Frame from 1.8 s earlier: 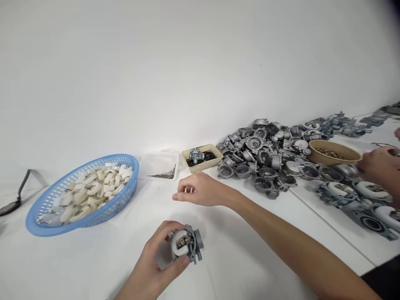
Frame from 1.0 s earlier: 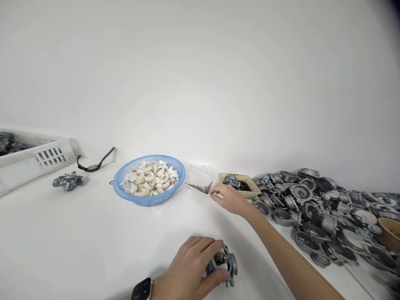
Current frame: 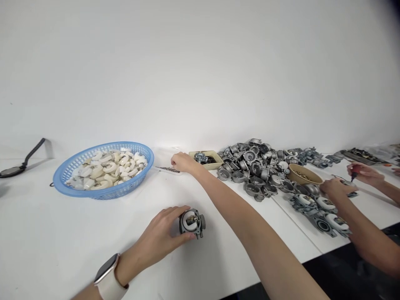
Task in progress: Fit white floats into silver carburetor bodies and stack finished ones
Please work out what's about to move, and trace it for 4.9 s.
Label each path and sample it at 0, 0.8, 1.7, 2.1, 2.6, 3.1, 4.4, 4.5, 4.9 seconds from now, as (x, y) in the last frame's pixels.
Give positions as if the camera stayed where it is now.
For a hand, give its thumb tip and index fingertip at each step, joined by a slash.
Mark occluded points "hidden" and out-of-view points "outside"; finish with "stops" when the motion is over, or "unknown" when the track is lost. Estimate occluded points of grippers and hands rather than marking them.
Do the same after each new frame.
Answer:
right hand: (170, 168)/(173, 165) (199, 208)/(199, 209) (197, 206)/(196, 211) (196, 208)/(196, 213) (196, 207)/(196, 212) (197, 210)/(193, 211) (197, 211)/(194, 210) (197, 212)/(194, 209) (197, 211)/(193, 205)

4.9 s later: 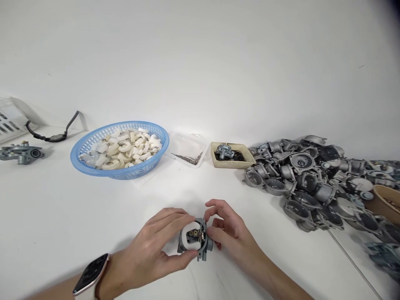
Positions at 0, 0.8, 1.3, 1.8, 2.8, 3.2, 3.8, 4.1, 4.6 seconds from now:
left hand: (194, 246)/(199, 219) (192, 244)/(200, 219) (194, 246)/(200, 225) (195, 249)/(201, 225) (191, 242)/(203, 225) (193, 243)/(204, 226) (193, 245)/(203, 226) stops
right hand: (207, 226)/(204, 214) (215, 231)/(207, 215) (211, 237)/(208, 224) (206, 248)/(208, 228) (208, 222)/(205, 226) (207, 221)/(205, 226) (208, 222)/(205, 227) (207, 223)/(204, 227) (209, 226)/(207, 227)

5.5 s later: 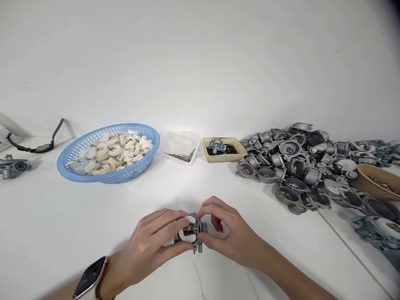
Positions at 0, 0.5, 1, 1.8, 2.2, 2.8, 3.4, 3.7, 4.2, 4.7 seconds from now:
silver carburetor body with white float: (191, 232) (192, 231) (190, 232) (191, 232) (190, 234) (191, 240) stops
thin metal hinge pin: (198, 226) (197, 226) (198, 227) (197, 229) (197, 231) (198, 237) stops
left hand: (189, 244)/(191, 222) (187, 240)/(192, 221) (187, 242)/(192, 219) (189, 245)/(196, 215) (190, 248)/(195, 218) (191, 253)/(195, 224) (190, 255)/(195, 226) stops
right hand: (201, 236)/(197, 223) (200, 236)/(196, 226) (204, 237)/(199, 226) (203, 243)/(199, 227) (202, 242)/(198, 229) (205, 246)/(198, 234) (205, 249)/(197, 237) (206, 249)/(197, 233) (209, 246)/(199, 237) (208, 249)/(198, 238)

